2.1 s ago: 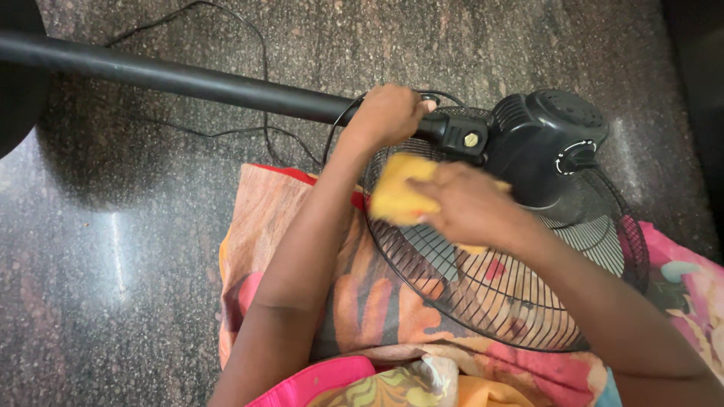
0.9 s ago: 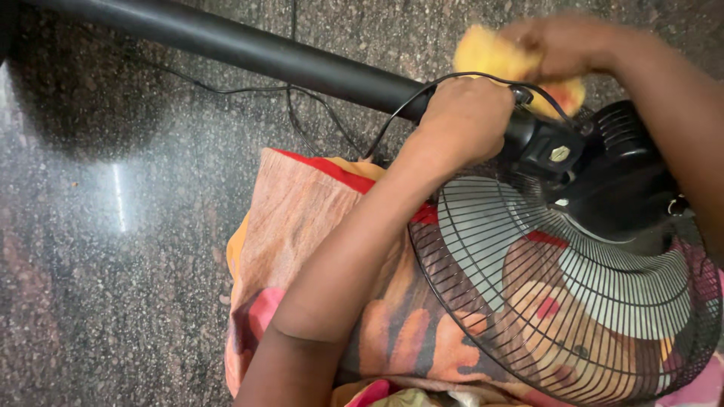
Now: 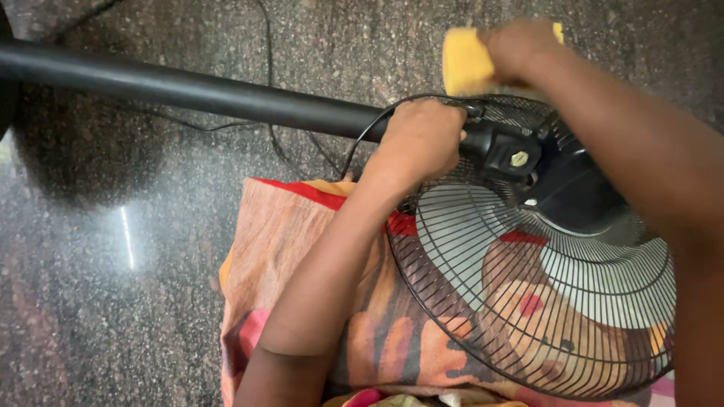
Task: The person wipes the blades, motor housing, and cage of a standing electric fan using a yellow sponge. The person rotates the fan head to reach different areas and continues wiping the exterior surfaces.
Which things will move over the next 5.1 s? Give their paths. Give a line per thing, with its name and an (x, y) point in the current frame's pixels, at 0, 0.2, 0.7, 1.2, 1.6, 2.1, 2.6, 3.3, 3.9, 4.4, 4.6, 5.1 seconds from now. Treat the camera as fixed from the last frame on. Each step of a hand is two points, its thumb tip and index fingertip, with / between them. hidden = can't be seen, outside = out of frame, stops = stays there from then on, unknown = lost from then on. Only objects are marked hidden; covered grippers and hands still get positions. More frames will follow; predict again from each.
yellow sponge cloth: (475, 60) (482, 103) (495, 70) (541, 14) (545, 110) (599, 103) (672, 81) (607, 100) (614, 110) (609, 88) (636, 84) (658, 92)
black pedestal fan: (566, 194) (572, 193) (561, 191) (574, 181) (570, 188) (564, 185) (567, 180) (552, 186) (545, 181) stops
left hand: (458, 133)/(450, 130) (455, 133)/(448, 130) (454, 131)/(445, 126) (454, 135)/(442, 126) (453, 131)/(441, 127) (450, 130)/(442, 123) (449, 130)/(442, 121) (575, 168)/(572, 61) (559, 176)/(549, 78) (560, 175)/(546, 78) (561, 176)/(548, 77) (561, 177)/(552, 80)
right hand: (490, 91)/(480, 51) (478, 109)/(464, 85) (514, 95)/(500, 74) (544, 45)/(560, 13) (594, 122)/(549, 101) (646, 112)/(592, 90) (707, 98)/(669, 65) (636, 125)/(620, 104) (658, 130)/(633, 94) (627, 110)/(614, 86) (654, 105)/(651, 73) (663, 115)/(653, 76)

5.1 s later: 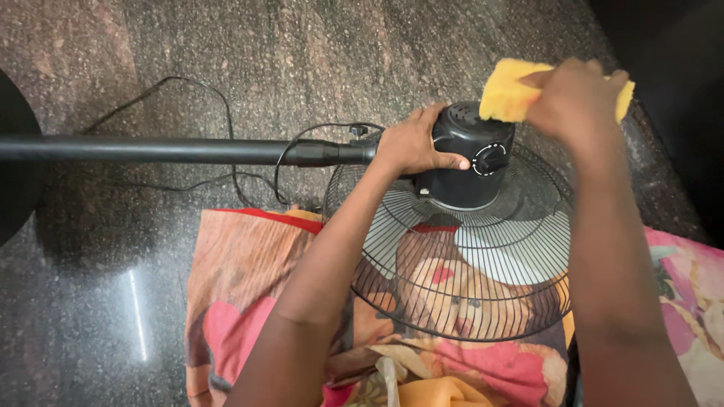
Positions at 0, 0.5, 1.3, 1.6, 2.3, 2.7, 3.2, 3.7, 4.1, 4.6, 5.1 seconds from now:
yellow sponge cloth: (520, 93) (529, 114) (599, 158) (566, 157) (548, 138) (518, 93) (467, 109) (579, 162) (575, 162) (630, 228) (514, 209)
black pedestal fan: (457, 179) (458, 176) (464, 178) (464, 180) (462, 179) (465, 171) (466, 160) (472, 171) (467, 171) (467, 172) (460, 173)
left hand: (465, 169)/(441, 99) (465, 168)/(440, 100) (467, 170)/(444, 97) (467, 170)/(443, 98) (469, 173)/(439, 99) (473, 167)/(439, 93) (483, 158)/(446, 84) (485, 165)/(449, 88) (477, 160)/(446, 86) stops
right hand: (529, 108)/(514, 83) (569, 128)/(553, 99) (598, 177)/(572, 153) (584, 161)/(558, 145) (564, 130)/(534, 123) (524, 112)/(520, 97) (493, 122)/(476, 105) (569, 137)/(565, 119) (591, 180)/(584, 151) (628, 239)/(603, 213) (549, 244)/(525, 204)

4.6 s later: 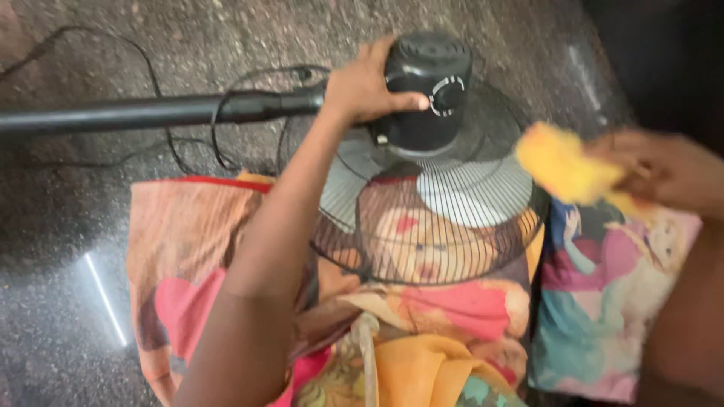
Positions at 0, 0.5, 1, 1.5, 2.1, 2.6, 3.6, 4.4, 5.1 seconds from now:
yellow sponge cloth: (571, 167) (462, 158) (428, 175) (386, 165) (304, 121) (290, 121) (361, 52) (388, 69) (452, 19)
black pedestal fan: (416, 124) (409, 126) (411, 113) (416, 98) (427, 98) (425, 101) (443, 115) (420, 124) (421, 108)
left hand: (420, 107)/(388, 31) (422, 109)/(387, 34) (407, 110)/(375, 25) (343, 70)/(318, 37) (267, 62)/(257, 85) (269, 66)/(259, 80) (311, 74)/(302, 58) (339, 92)/(318, 59) (349, 110)/(314, 65)
right hand: (569, 178)/(547, 154) (496, 190)/(472, 152) (460, 202)/(429, 165) (410, 194)/(378, 162) (338, 147)/(304, 118) (330, 144)/(294, 115) (369, 84)/(360, 40) (416, 105)/(386, 74) (468, 42)/(454, 12)

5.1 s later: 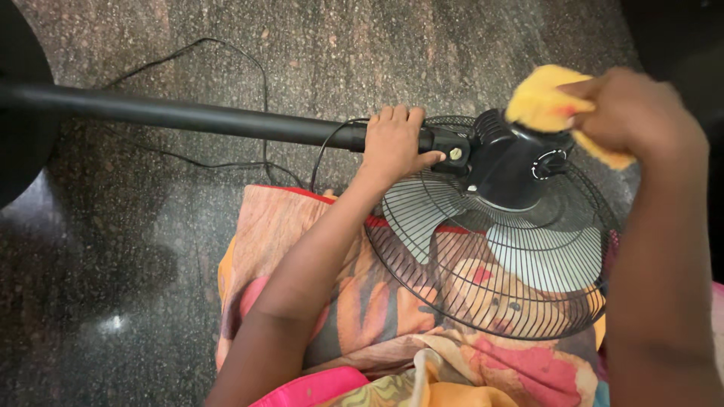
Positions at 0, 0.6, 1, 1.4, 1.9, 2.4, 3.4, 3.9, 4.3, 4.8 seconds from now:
yellow sponge cloth: (552, 104) (578, 104) (592, 76) (562, 105) (602, 150) (577, 164) (482, 137) (470, 134) (488, 111) (533, 66)
left hand: (439, 159)/(418, 116) (438, 160)/(416, 118) (439, 162)/(417, 121) (441, 163)/(419, 124) (439, 163)/(421, 120) (440, 167)/(417, 127) (463, 163)/(430, 132) (464, 163)/(431, 131) (461, 164)/(429, 132) (464, 158)/(431, 126)
right hand: (564, 126)/(554, 99) (592, 125)/(579, 99) (591, 115)/(589, 80) (595, 113)/(600, 79) (581, 168)/(589, 149) (578, 178)/(584, 161) (505, 147)/(487, 130) (498, 144)/(476, 131) (512, 127)/(499, 114) (515, 114)/(508, 93)

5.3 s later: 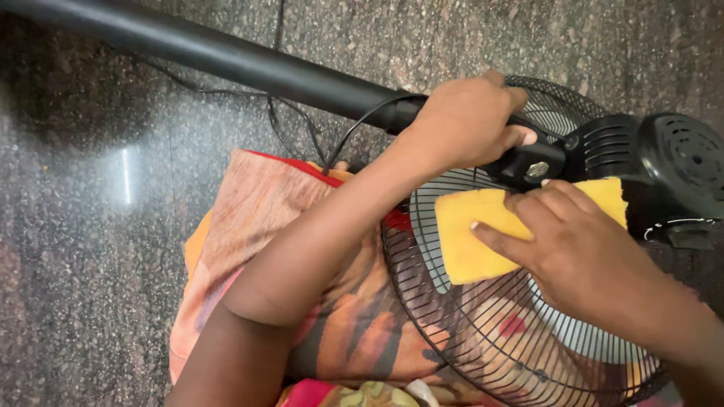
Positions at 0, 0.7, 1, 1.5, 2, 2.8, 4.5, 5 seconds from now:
yellow sponge cloth: (498, 228) (528, 240) (510, 273) (617, 239) (581, 235) (700, 145) outside (668, 243)
black pedestal fan: (628, 209) (599, 192) (589, 191) (566, 181) (566, 178) (567, 174) hidden hidden
left hand: (529, 137)/(517, 104) (533, 126)/(516, 94) (520, 120)/(505, 88) (508, 115)/(498, 86) unknown
right hand: (533, 253)/(479, 226) (539, 288)/(526, 239) (538, 312)/(516, 255) (599, 291)/(611, 240) (589, 286)/(606, 239) (685, 173)/(707, 134) (708, 275)/outside (656, 291)/(688, 248)

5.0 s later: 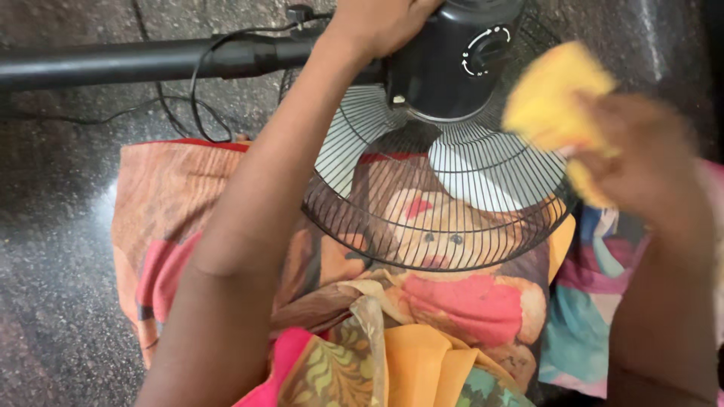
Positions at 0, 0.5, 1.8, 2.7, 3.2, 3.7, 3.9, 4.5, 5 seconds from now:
yellow sponge cloth: (562, 107) (502, 150) (623, 2) outside outside outside outside (422, 113) (474, 134)
black pedestal fan: hidden (445, 82) (440, 81) (438, 83) (436, 88) (443, 84) (447, 82) (445, 49) (443, 45)
right hand: (566, 158)/(580, 106) (537, 193)/(533, 140) (607, 91)/(612, 31) (567, 55)/(577, 3) (584, 27)/outside (541, 9)/outside outside (445, 150)/(424, 106) (494, 148)/(477, 133)

